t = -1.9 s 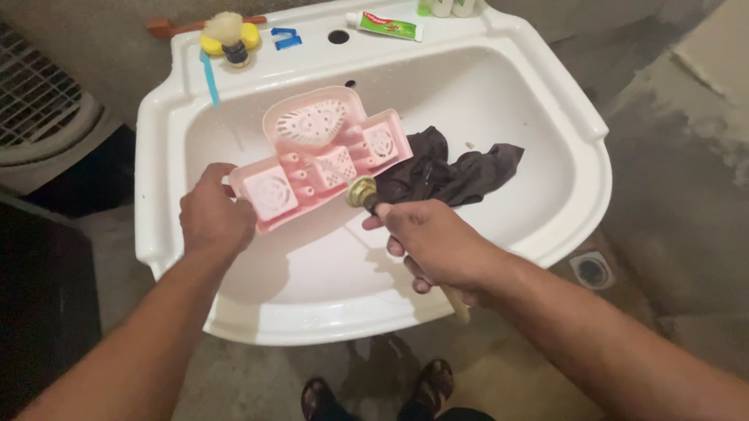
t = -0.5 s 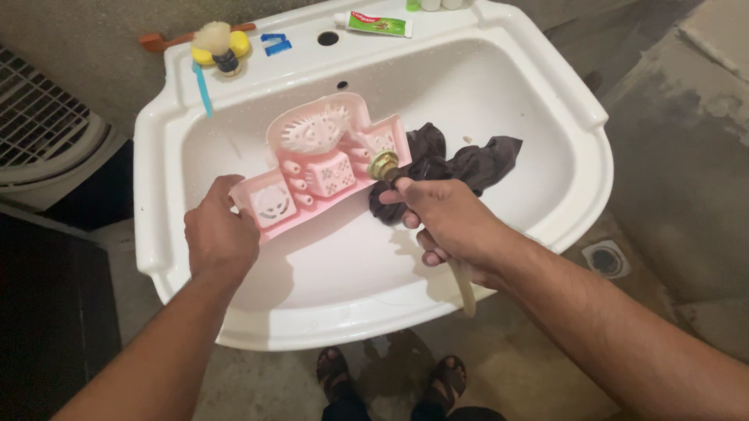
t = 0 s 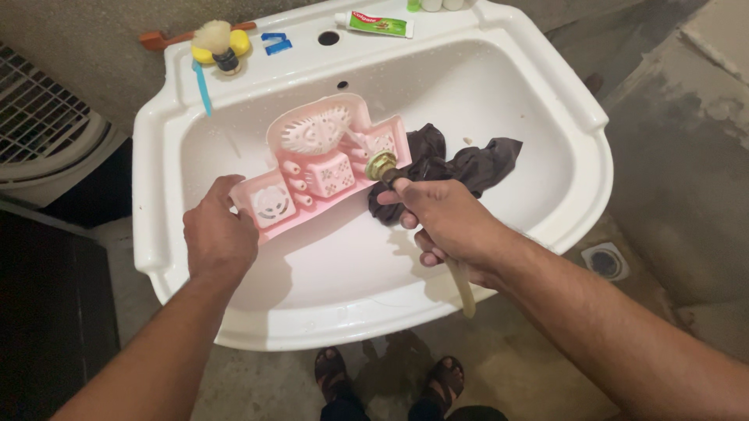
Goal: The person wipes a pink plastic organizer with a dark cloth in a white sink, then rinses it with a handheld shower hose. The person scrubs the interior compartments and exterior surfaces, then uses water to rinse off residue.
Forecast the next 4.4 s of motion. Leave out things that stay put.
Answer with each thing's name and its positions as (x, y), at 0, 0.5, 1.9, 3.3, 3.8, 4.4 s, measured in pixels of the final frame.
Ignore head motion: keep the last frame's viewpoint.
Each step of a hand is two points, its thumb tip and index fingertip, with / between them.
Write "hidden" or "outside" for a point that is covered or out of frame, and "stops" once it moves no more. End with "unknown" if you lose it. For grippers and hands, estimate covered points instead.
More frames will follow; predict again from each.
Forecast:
pink plastic organizer: (322, 170) (325, 172) (330, 180) stops
hose with brass nozzle: (389, 174) (389, 177) (384, 180) (392, 179) (394, 182) (378, 195)
left hand: (241, 216)/(237, 182) (250, 219)/(239, 186) (320, 126)/(306, 120) (338, 130)/(312, 129) (338, 130)/(303, 128) (337, 146)/(306, 126)
right hand: (401, 187)/(382, 209) (401, 189)/(381, 211) (399, 188)/(379, 212) (402, 186)/(382, 211) (405, 187)/(383, 215) (390, 201)/(374, 228)

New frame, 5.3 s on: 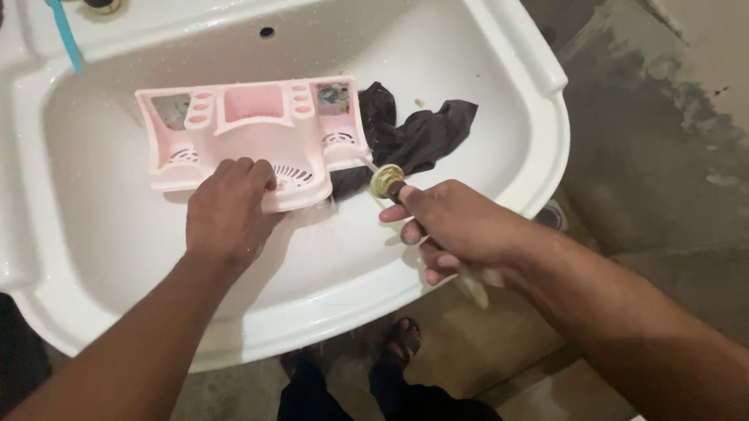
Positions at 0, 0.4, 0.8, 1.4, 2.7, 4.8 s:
pink plastic organizer: (255, 134) (249, 141) (268, 153) (250, 152) (205, 140) outside
hose with brass nozzle: (396, 188) (355, 212) (294, 254) (427, 189) (368, 199) (353, 201)
left hand: (280, 213)/(268, 188) (277, 223)/(266, 198) (249, 235)/(260, 212) (361, 175)/(357, 206) (99, 125)/(97, 67) outside
right hand: (400, 191)/(386, 229) (365, 221)/(349, 252) (304, 264)/(287, 296) (432, 199)/(408, 223) (376, 198)/(383, 238) (361, 204)/(355, 242)

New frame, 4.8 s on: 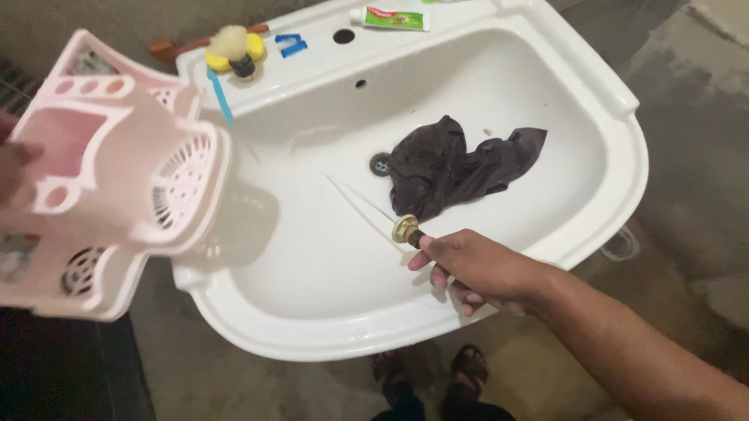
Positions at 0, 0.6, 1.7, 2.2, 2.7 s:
pink plastic organizer: (108, 178) (147, 156) (157, 154) (167, 154) (165, 165)
hose with brass nozzle: (413, 236) (418, 241) (429, 237) (428, 239) (433, 242)
left hand: (50, 148)/(45, 150) (98, 135)/(99, 136) (118, 126)/(118, 132) (114, 121)/(115, 128) (178, 168)/(183, 158)
right hand: (423, 240)/(415, 274) (427, 246)/(421, 280) (439, 242)/(429, 272) (437, 244)/(428, 274) (444, 248)/(434, 279)

